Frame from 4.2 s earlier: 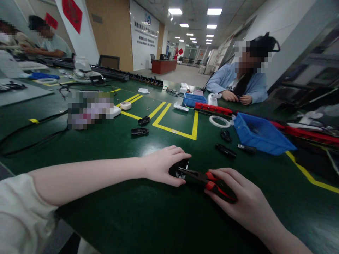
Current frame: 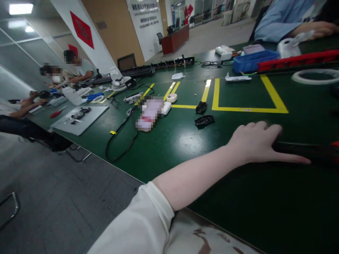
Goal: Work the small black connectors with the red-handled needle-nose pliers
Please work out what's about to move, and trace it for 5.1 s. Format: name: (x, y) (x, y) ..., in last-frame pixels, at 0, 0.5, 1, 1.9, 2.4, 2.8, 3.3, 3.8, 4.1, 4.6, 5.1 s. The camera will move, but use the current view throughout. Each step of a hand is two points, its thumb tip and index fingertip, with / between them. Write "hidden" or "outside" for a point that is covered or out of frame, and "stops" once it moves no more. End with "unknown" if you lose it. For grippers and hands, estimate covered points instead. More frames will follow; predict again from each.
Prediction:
red-handled needle-nose pliers: hidden hidden hidden outside outside outside (329, 152) (337, 150) stops
small black connector: (278, 147) (278, 144) (280, 146) (280, 151) (282, 152) (285, 150) (289, 151) stops
left hand: (314, 162)/(275, 140) (309, 157)/(277, 139) (311, 160)/(284, 143) (293, 161)/(288, 153) (292, 161)/(292, 151) (300, 158)/(301, 151) (312, 161)/(318, 155) (312, 161)/(319, 154) (310, 159)/(317, 152) stops

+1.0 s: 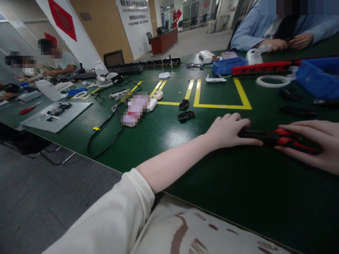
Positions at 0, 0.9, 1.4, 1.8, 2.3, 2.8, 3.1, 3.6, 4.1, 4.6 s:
red-handled needle-nose pliers: hidden (312, 139) (287, 130) (291, 132) (275, 136) (280, 134) (281, 134) (281, 135) (280, 135) (283, 135)
small black connector: (244, 133) (243, 138) (244, 138) (246, 137) (248, 136) (248, 137) (248, 135) (249, 136) (249, 136) (251, 136)
left hand: (263, 143)/(246, 132) (251, 145)/(248, 138) (251, 145)/(251, 137) (256, 142)/(257, 137) (263, 143)/(267, 138) (263, 143)/(268, 137) (262, 141)/(266, 136) (263, 142)/(268, 137) (261, 142)/(268, 136) (265, 142)/(271, 137)

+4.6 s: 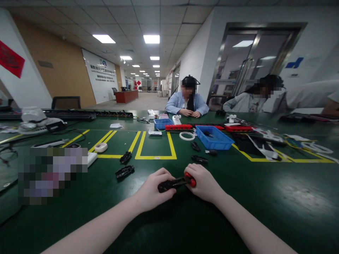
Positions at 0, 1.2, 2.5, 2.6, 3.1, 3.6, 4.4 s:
red-handled needle-nose pliers: (188, 180) (190, 185) (186, 187) (188, 185) (187, 185) (186, 189) (190, 182)
small black connector: (166, 186) (169, 193) (168, 193) (168, 193) (167, 193) (166, 193) (164, 191)
left hand: (174, 191)/(177, 186) (174, 198)/(181, 193) (176, 195)/(181, 194) (176, 196)/(180, 194) (176, 197)/(179, 195) (175, 197)/(179, 194) (175, 195)/(177, 191)
right hand: (188, 181)/(187, 180) (190, 189)/(187, 184) (186, 190)/(183, 186) (187, 187)/(185, 184) (185, 185)/(185, 184) (183, 187)/(186, 188) (189, 184)/(191, 183)

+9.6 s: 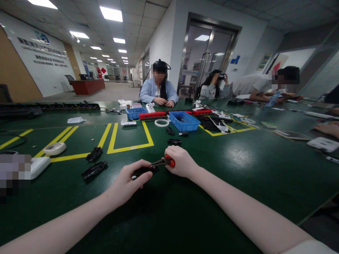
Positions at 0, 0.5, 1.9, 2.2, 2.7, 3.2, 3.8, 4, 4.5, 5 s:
red-handled needle-nose pliers: (168, 161) (167, 163) (166, 167) (166, 168) (166, 167) (166, 162) stops
small black connector: (145, 171) (142, 174) (143, 179) (144, 179) (143, 179) (145, 175) (147, 178) (147, 178) (144, 177) (145, 176)
left hand: (152, 171)/(153, 169) (153, 173)/(155, 172) (157, 182)/(155, 177) (158, 183)/(156, 179) (157, 183)/(156, 179) (153, 175)/(155, 175) (152, 176)/(154, 178) stops
right hand: (165, 161)/(167, 161) (164, 163)/(166, 163) (162, 168)/(165, 167) (162, 169)/(164, 168) (162, 168)/(163, 167) (162, 165)/(163, 161) (158, 167)/(160, 159) (158, 167)/(159, 159) (163, 167)/(162, 158) (163, 166)/(162, 158)

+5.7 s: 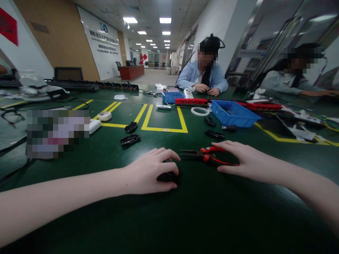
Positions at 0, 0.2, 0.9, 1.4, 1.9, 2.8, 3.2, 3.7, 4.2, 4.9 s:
red-handled needle-nose pliers: (206, 155) (205, 153) (193, 147) (209, 150) (214, 151) (212, 157) (210, 158) stops
small black connector: (170, 176) (170, 172) (170, 170) (168, 168) (168, 166) (169, 167) (169, 167) (167, 169) stops
left hand: (174, 184)/(177, 176) (175, 180)/(180, 173) (173, 176)/(178, 168) (175, 175)/(176, 166) (178, 175)/(178, 163) (178, 176)/(172, 168) (178, 176)/(172, 167) (179, 177)/(173, 170) (178, 176)/(175, 170) (179, 182)/(173, 173)
right hand: (217, 165)/(210, 144) (220, 165)/(210, 144) (203, 158)/(213, 130) (219, 144)/(222, 137) (229, 147)/(226, 139) (227, 159)/(232, 139) (226, 160)/(230, 141) (225, 162)/(230, 142) (224, 153)/(218, 145) (227, 155)/(222, 143)

